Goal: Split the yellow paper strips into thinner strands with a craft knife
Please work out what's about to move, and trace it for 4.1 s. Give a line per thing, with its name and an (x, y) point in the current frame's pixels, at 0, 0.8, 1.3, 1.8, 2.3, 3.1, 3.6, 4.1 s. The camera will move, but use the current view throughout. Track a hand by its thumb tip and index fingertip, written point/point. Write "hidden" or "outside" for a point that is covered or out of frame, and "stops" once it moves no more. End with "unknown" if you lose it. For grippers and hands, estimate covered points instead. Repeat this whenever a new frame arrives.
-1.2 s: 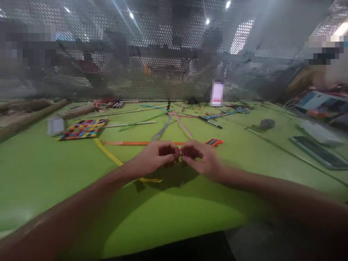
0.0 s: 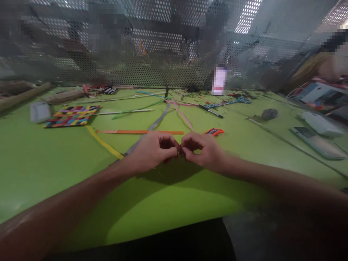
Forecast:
short thin yellow paper strip: (180, 149) (181, 149) (181, 150) (174, 144) (159, 129) (152, 126) (158, 129) (158, 131)
left hand: (176, 152)/(178, 154) (176, 151)/(178, 152) (177, 152)/(179, 154) (174, 144)/(174, 145) (161, 130)/(159, 131) (153, 125)/(150, 126) (161, 130)/(158, 132) (161, 132)/(158, 133)
right hand: (185, 150)/(184, 150) (186, 146)/(185, 145) (186, 150)/(185, 152) (190, 141)/(190, 143) (199, 125)/(201, 126) (212, 108)/(213, 111) (282, 107)/(284, 107) (277, 106)/(278, 105)

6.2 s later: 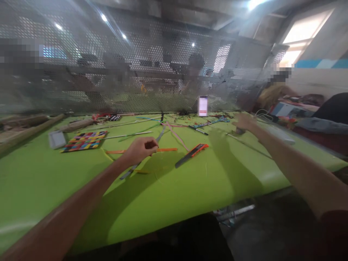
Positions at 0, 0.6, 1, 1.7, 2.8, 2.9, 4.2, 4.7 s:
short thin yellow paper strip: (158, 148) (160, 147) (164, 143) (167, 149) (168, 146) (169, 147) (166, 153) (167, 151)
left hand: (159, 149)/(157, 150) (159, 143)/(157, 144) (159, 144)/(157, 145) (166, 152)/(165, 153) (164, 154)/(162, 154) (165, 155)/(162, 155) (169, 159)/(167, 159) (168, 155)/(168, 155)

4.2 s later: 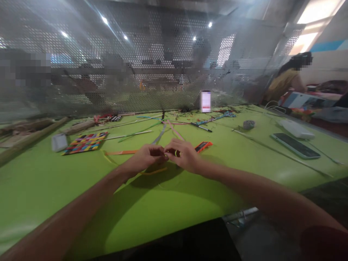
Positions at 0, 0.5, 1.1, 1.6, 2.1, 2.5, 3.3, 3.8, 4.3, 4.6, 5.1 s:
left hand: (169, 160)/(167, 160) (167, 156)/(168, 156) (168, 154)/(166, 152) (168, 154)/(167, 153) (167, 151)/(165, 151) (167, 153)/(166, 154) (167, 151)/(165, 151) (167, 151)/(165, 151) (168, 150)/(166, 150) stops
right hand: (166, 154)/(166, 155) (167, 152)/(167, 152) (167, 151)/(168, 152) (167, 152)/(168, 153) (165, 152)/(167, 152) (167, 151)/(168, 152) (168, 151)/(168, 153) (168, 151)/(169, 152) (168, 149)/(169, 150) (168, 148)/(171, 151) (171, 148)/(173, 150)

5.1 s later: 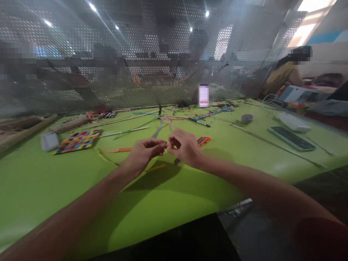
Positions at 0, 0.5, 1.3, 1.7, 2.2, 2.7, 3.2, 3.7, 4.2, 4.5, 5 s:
short thin yellow paper strip: (167, 145) (167, 143) (168, 146) (169, 146) (170, 145) (167, 143) (169, 147) (165, 138) (166, 141) (166, 143) (166, 145)
left hand: (168, 145)/(166, 145) (167, 144)/(166, 144) (169, 147)/(168, 146) (169, 147)/(167, 148) (168, 149)/(166, 150) (165, 147)/(164, 148) (170, 153)/(166, 154) (160, 145)/(160, 142) (162, 147)/(162, 142) (167, 150)/(167, 143) (166, 150)/(164, 154)
right hand: (169, 143)/(171, 145) (167, 143)/(168, 145) (171, 141)/(172, 143) (175, 138)/(175, 140) (176, 137)/(174, 137) (171, 140)/(172, 142) (172, 138)/(174, 142) (174, 133)/(174, 133) (170, 137)/(173, 141) (166, 139)/(179, 147) (166, 143)/(167, 145)

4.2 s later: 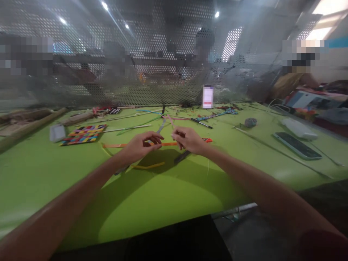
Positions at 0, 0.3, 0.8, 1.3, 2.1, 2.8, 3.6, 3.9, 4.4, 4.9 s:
short thin yellow paper strip: (167, 140) (167, 142) (167, 144) stops
left hand: (163, 146)/(163, 141) (167, 149)/(168, 142) (167, 148)/(164, 153) (167, 147)/(167, 146) (163, 146)/(162, 148) stops
right hand: (172, 136)/(174, 141) (167, 138)/(179, 147) (167, 142)/(168, 144) (166, 146)/(166, 147) (169, 141)/(170, 144) (165, 142)/(166, 142) (162, 143)/(167, 144) (163, 146)/(167, 147) (169, 147)/(172, 144) (172, 143)/(171, 146)

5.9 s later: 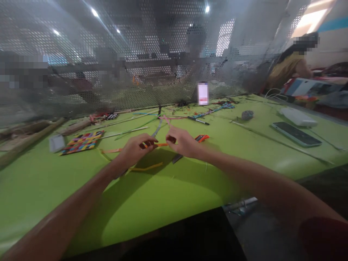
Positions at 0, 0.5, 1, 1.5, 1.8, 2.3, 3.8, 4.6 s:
short thin yellow paper strip: (160, 144) (158, 144) (159, 145) (158, 144) (157, 144) (161, 145) (161, 141) (161, 133)
left hand: (157, 144)/(158, 143) (156, 143)/(156, 143) (154, 143)/(154, 144) (152, 143)/(151, 144) (149, 141)/(149, 143) (158, 146)/(158, 144) (154, 147)/(154, 148) (152, 141)/(151, 143)
right hand: (168, 141)/(170, 144) (165, 146)/(166, 150) (167, 145)/(169, 147) (169, 144)/(170, 147) (167, 144)/(168, 148) (165, 144)/(166, 146) (168, 138)/(169, 140) (173, 130)/(172, 131)

